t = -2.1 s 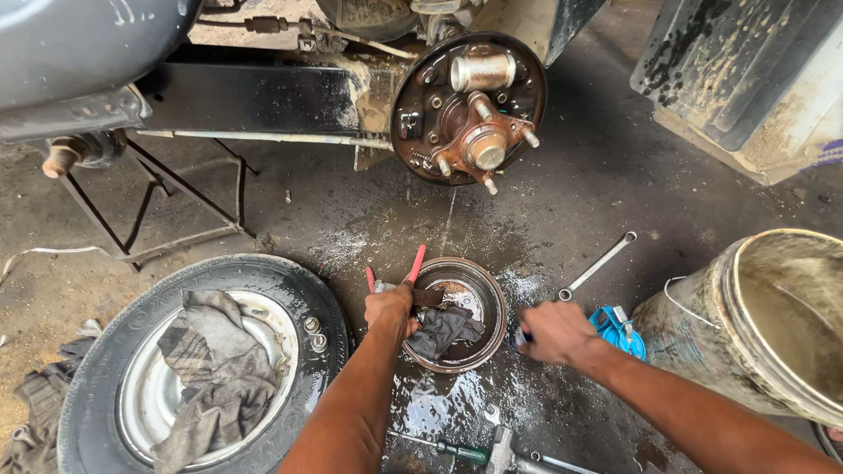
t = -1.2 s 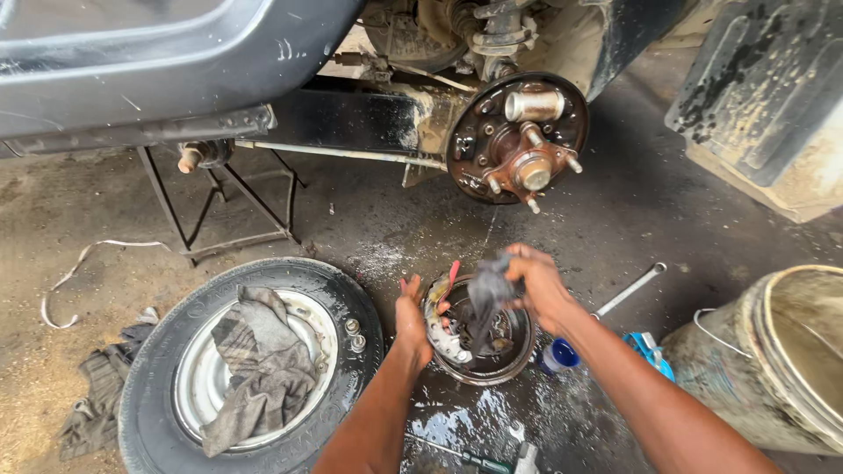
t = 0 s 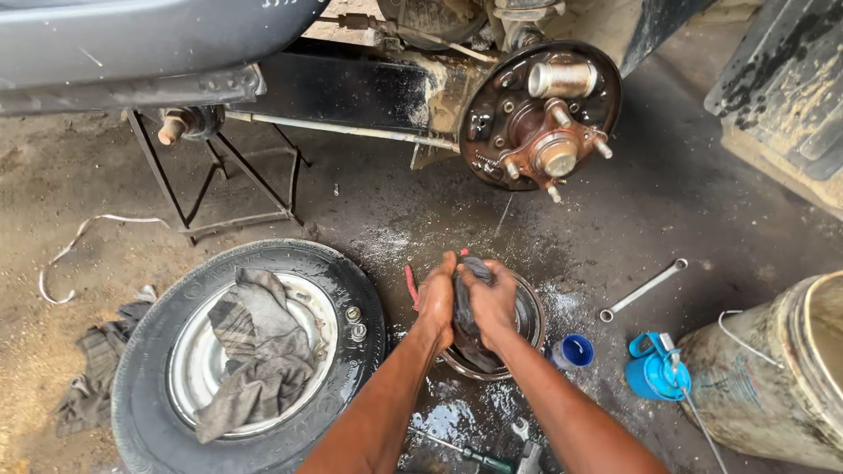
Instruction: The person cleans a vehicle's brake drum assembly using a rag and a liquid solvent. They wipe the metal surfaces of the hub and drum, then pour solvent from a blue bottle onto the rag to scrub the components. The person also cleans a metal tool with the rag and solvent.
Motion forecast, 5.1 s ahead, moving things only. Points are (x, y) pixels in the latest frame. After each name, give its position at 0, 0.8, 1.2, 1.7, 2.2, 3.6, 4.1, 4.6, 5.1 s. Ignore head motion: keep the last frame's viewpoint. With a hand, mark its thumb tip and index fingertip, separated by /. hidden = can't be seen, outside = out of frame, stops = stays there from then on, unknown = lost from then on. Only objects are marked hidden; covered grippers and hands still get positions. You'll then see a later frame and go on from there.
dark grey rag: (469, 295) (466, 289) (473, 287) (472, 295) (468, 297) (467, 312) (457, 277) (459, 296) (422, 298)
curved brake shoe with lever: (450, 309) (452, 295) (448, 302) (467, 337) (440, 305) (450, 312) (433, 306) (437, 316) (412, 297)
left hand: (444, 254)/(469, 259) (440, 252)/(451, 280) (426, 264)/(446, 285) (458, 288)/(477, 281) (446, 268)/(455, 288) (445, 286)/(444, 299) (431, 276)/(443, 295) (438, 266)/(447, 293) (399, 241)/(409, 261)
right hand: (458, 272)/(463, 270) (470, 259)/(480, 263) (487, 250)/(486, 255) (481, 267)/(487, 284) (463, 281)/(463, 258) (461, 277)/(457, 273) (453, 281)/(451, 265) (465, 264)/(462, 261) (434, 307)/(419, 287)

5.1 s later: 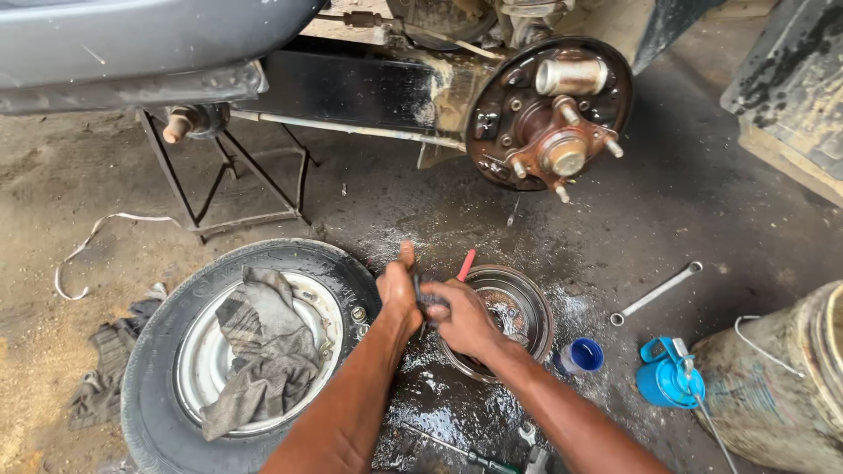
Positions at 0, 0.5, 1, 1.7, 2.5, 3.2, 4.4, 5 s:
dark grey rag: (428, 299) (448, 295) (454, 294) (451, 274) (478, 246) (446, 272) (498, 273) (475, 295)
curved brake shoe with lever: (418, 298) (415, 294) (417, 291) (422, 267) (389, 285) (432, 283) (446, 284) (443, 314)
left hand: (406, 241)/(416, 262) (391, 239)/(403, 245) (410, 253)/(410, 255) (418, 253)/(422, 261) (382, 278)/(402, 271) (438, 265)/(458, 264) (447, 269)/(469, 269) (450, 301)/(466, 308)
right hand: (439, 308)/(425, 288) (476, 312)/(447, 299) (482, 311)/(452, 302) (445, 286)/(456, 273) (484, 213)/(481, 202) (436, 281)/(439, 263) (517, 240)/(504, 239) (467, 309)/(456, 285)

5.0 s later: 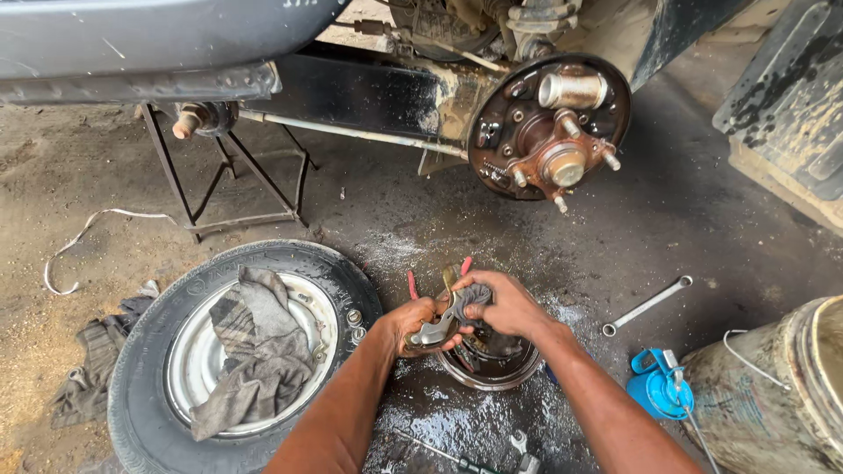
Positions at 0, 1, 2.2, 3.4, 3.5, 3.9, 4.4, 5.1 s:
dark grey rag: (474, 302) (438, 288) (454, 297) (481, 282) (483, 277) (477, 313) (481, 292) (483, 300)
curved brake shoe with lever: (441, 320) (442, 316) (426, 311) (457, 319) stops
left hand: (448, 307)/(464, 314) (444, 275)/(469, 297) (419, 246)/(463, 277) (450, 267)/(474, 292) (453, 273)/(478, 295) (441, 276)/(463, 289) (456, 275)/(480, 291) (471, 278)/(491, 291)
right hand: (466, 315)/(456, 291) (427, 289)/(425, 277) (438, 306)/(456, 277) (467, 274)/(478, 265) (469, 266)/(482, 263) (457, 305)/(459, 295) (478, 291)/(478, 269) (475, 296)/(476, 274)

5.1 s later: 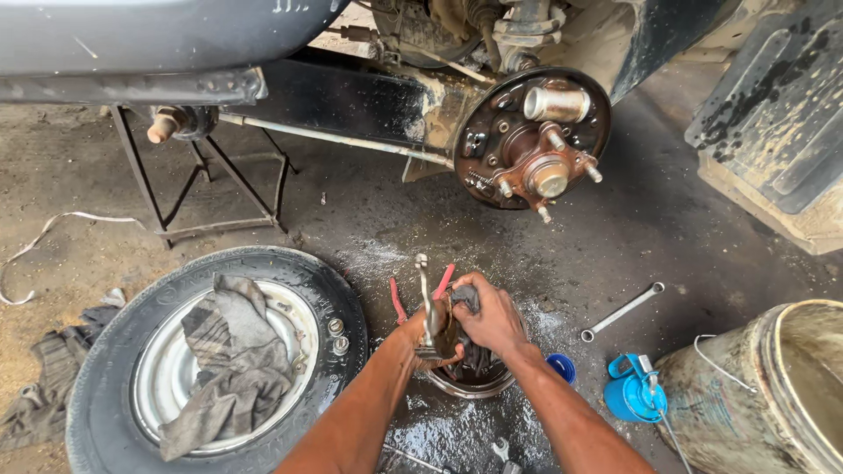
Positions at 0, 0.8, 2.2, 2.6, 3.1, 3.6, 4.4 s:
dark grey rag: (466, 309) (458, 297) (413, 302) (432, 318) (454, 304) (417, 305) (428, 304)
curved brake shoe with lever: (436, 324) (435, 319) (394, 290) (401, 306) (408, 317) (380, 301) (388, 298)
left hand: (454, 288)/(474, 300) (441, 287)/(459, 320) (407, 255)/(439, 273) (416, 276)/(442, 286) (417, 296)/(435, 307) (385, 277)/(414, 287) (395, 278)/(425, 289)
right hand: (459, 306)/(460, 284) (451, 299)/(447, 271) (408, 315)/(399, 309) (418, 321)/(410, 313) (448, 294)/(441, 284) (404, 319)/(397, 303) (421, 312)/(410, 303)

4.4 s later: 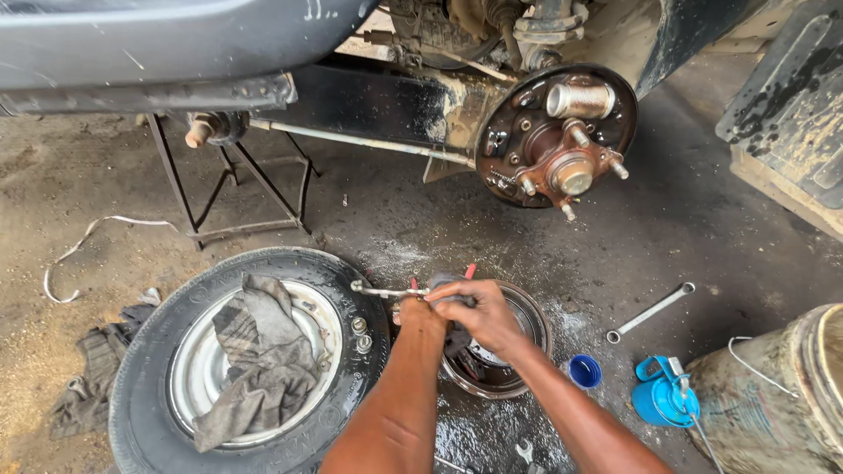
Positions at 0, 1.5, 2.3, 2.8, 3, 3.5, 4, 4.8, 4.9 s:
dark grey rag: (452, 300) (452, 316) (455, 316) (478, 312) (514, 269) (492, 290) (488, 290) (479, 332) (482, 328)
curved brake shoe with lever: (411, 295) (409, 295) (408, 294) (426, 294) (433, 294) (472, 303) (462, 307) (443, 335) (447, 335)
left hand: (418, 275)/(448, 286) (401, 277)/(433, 291) (394, 274)/(428, 291) (399, 264)/(451, 283) (397, 255)/(458, 278) (445, 255)/(485, 279) (475, 274)/(490, 295) (467, 311)/(463, 321) (470, 309)/(470, 327)
right hand: (445, 308)/(433, 299) (436, 306)/(432, 293) (441, 303)/(438, 295) (481, 264)/(481, 250) (528, 232)/(512, 238) (473, 298)/(477, 279) (479, 278)/(480, 266) (481, 295)/(475, 288) (485, 285)/(482, 281)

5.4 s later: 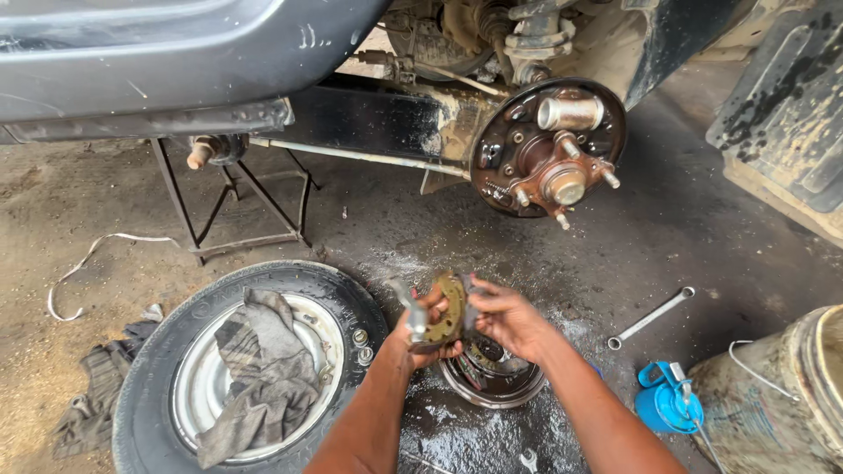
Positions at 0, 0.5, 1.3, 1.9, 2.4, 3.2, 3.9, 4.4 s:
dark grey rag: (472, 303) (488, 317) (471, 324) (460, 316) (462, 308) (501, 304) (597, 375) (526, 300)
curved brake shoe with lever: (441, 317) (459, 331) (454, 321) (451, 329) (448, 298) (447, 308) (474, 339) (497, 322)
small blue solvent bottle: (594, 373) (594, 373) (594, 373) (594, 373) (594, 373) (594, 373) (605, 422) outside
left hand: (434, 283)/(465, 301) (445, 269)/(469, 297) (443, 279)/(468, 291) (444, 279)/(452, 305) (429, 276)/(457, 294) (421, 258)/(453, 271) (471, 302)/(466, 299) (505, 293)/(508, 292)
right hand: (473, 296)/(469, 281) (471, 298)/(480, 288) (459, 277)/(463, 272) (452, 275)/(458, 278) (472, 267)/(471, 267) (507, 276)/(505, 266) (586, 391)/(595, 380) (529, 320)/(554, 295)

